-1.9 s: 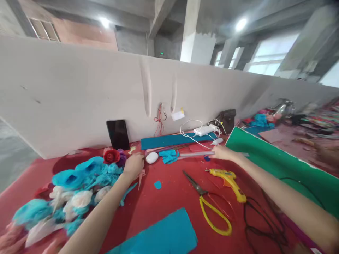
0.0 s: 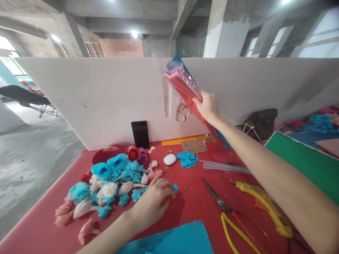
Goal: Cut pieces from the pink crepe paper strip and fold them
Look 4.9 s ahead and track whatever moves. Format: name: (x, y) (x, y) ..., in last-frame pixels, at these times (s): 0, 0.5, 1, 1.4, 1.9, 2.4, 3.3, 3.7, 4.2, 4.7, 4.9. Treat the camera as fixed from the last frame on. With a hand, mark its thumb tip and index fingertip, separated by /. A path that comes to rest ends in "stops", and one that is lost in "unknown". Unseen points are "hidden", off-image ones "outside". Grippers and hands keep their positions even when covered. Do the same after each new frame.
plastic-wrapped crepe paper stack with blue top sheet: (197, 99) (162, 61) outside outside outside outside outside outside outside outside outside
left hand: (164, 196)/(174, 200) (149, 240)/(157, 246) unknown
right hand: (195, 99)/(195, 99) (168, 56)/(168, 57) outside outside unknown

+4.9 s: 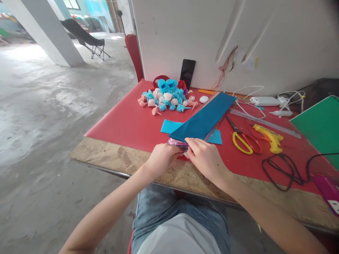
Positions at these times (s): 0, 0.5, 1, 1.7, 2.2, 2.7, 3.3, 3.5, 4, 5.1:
pale pink crepe paper strip: hidden hidden hidden hidden (174, 148) (175, 151) (175, 148) (175, 148) (177, 152) (170, 157)
left hand: (179, 153)/(183, 156) (181, 148)/(179, 154) (178, 147)/(181, 154) (180, 152)/(179, 159) (184, 153)/(183, 161) (170, 151)/(168, 152) (179, 153)/(181, 152) (183, 155)/(185, 156) (184, 148)/(182, 155) (169, 176)/(175, 176)
right hand: (192, 146)/(185, 144) (189, 145)/(183, 143) (185, 144)/(180, 143) (188, 148)/(182, 141) (188, 146)/(183, 137) (188, 144)/(184, 143) (187, 143)/(181, 136) (188, 144)/(181, 135) (188, 146)/(183, 141) (188, 146)/(184, 141)

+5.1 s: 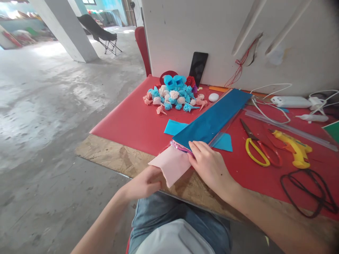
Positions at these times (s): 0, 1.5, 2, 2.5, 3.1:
plastic-wrapped crepe paper stack with blue top sheet: (214, 119) (202, 127) (204, 126) (207, 126) (209, 128)
pale pink crepe paper strip: (171, 164) (136, 175) (145, 190) (150, 192) (153, 191)
right hand: (193, 152)/(188, 145) (139, 191)/(136, 183) (168, 193)/(159, 173) (173, 187)/(166, 178) (169, 190)/(164, 187)

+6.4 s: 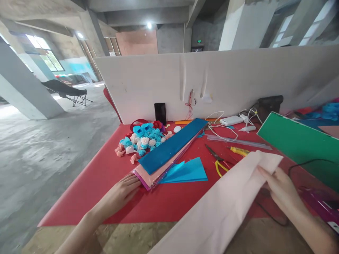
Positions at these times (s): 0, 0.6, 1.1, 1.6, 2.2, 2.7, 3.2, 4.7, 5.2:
plastic-wrapped crepe paper stack with blue top sheet: (172, 148) (172, 149) (174, 145) (175, 147) (173, 147) (175, 147) (175, 145) (146, 120) (226, 98)
pale pink crepe paper strip: (221, 208) (210, 198) (238, 153) stops
left hand: (138, 189)/(148, 185) (137, 194)/(146, 188) (141, 192)/(153, 180) (142, 192)/(154, 180) (147, 186)/(159, 177) (111, 193)/(114, 184) (125, 174)/(134, 178) (126, 130)/(141, 131) (185, 112)/(185, 113)
right hand: (255, 167)/(258, 166) (215, 154)/(208, 146) (171, 175)/(152, 161) (171, 178)/(156, 165) (167, 178)/(154, 165) (163, 177)/(152, 164) (159, 174)/(148, 157) (202, 110)/(202, 110) (250, 96)/(253, 92)

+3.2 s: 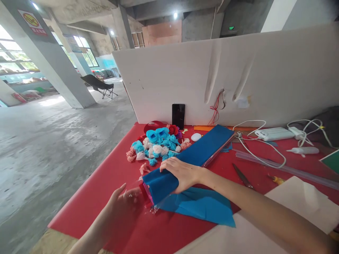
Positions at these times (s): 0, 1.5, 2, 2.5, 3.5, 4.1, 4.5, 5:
plastic-wrapped crepe paper stack with blue top sheet: (193, 160) (162, 131) (281, 104) (255, 114) (238, 115) (239, 116) (239, 117) (234, 125)
white power bank with cable: (274, 134) (274, 134) (274, 134) (274, 134) (274, 134) (281, 130) (294, 126) outside
left hand: (132, 187)/(142, 193) (135, 146)/(154, 147) (210, 118)/(211, 120) (240, 129)/(240, 127) (232, 121)/(228, 117) (231, 121)/(227, 117) (232, 122)/(229, 119) (234, 129)/(231, 126)
right hand: (171, 195)/(160, 172) (237, 119)/(236, 120) (325, 103)/(335, 98) (291, 104)/(290, 107) (253, 136)/(251, 133) (253, 135)/(252, 131) (291, 131)/(277, 126) outside/(336, 89)

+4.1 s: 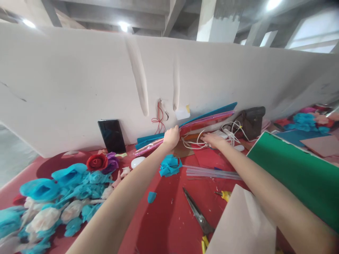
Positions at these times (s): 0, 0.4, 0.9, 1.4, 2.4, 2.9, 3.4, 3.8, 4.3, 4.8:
plastic-wrapped crepe paper stack with blue top sheet: (185, 128) (186, 129) (183, 137) (181, 141) (179, 147) stops
pale pink crepe paper strip: (244, 227) (244, 227) (244, 227) (244, 227) (244, 227) outside outside hidden hidden hidden
white power bank with cable: (220, 135) (227, 131) (248, 110) hidden hidden (209, 136) stops
left hand: (179, 133)/(176, 130) (181, 134)/(178, 131) (184, 142)/(182, 138) (186, 150)/(185, 144) (191, 182)/(187, 184) unknown
right hand: (202, 144)/(200, 140) (226, 136)/(216, 133) (250, 113)/(242, 99) unknown

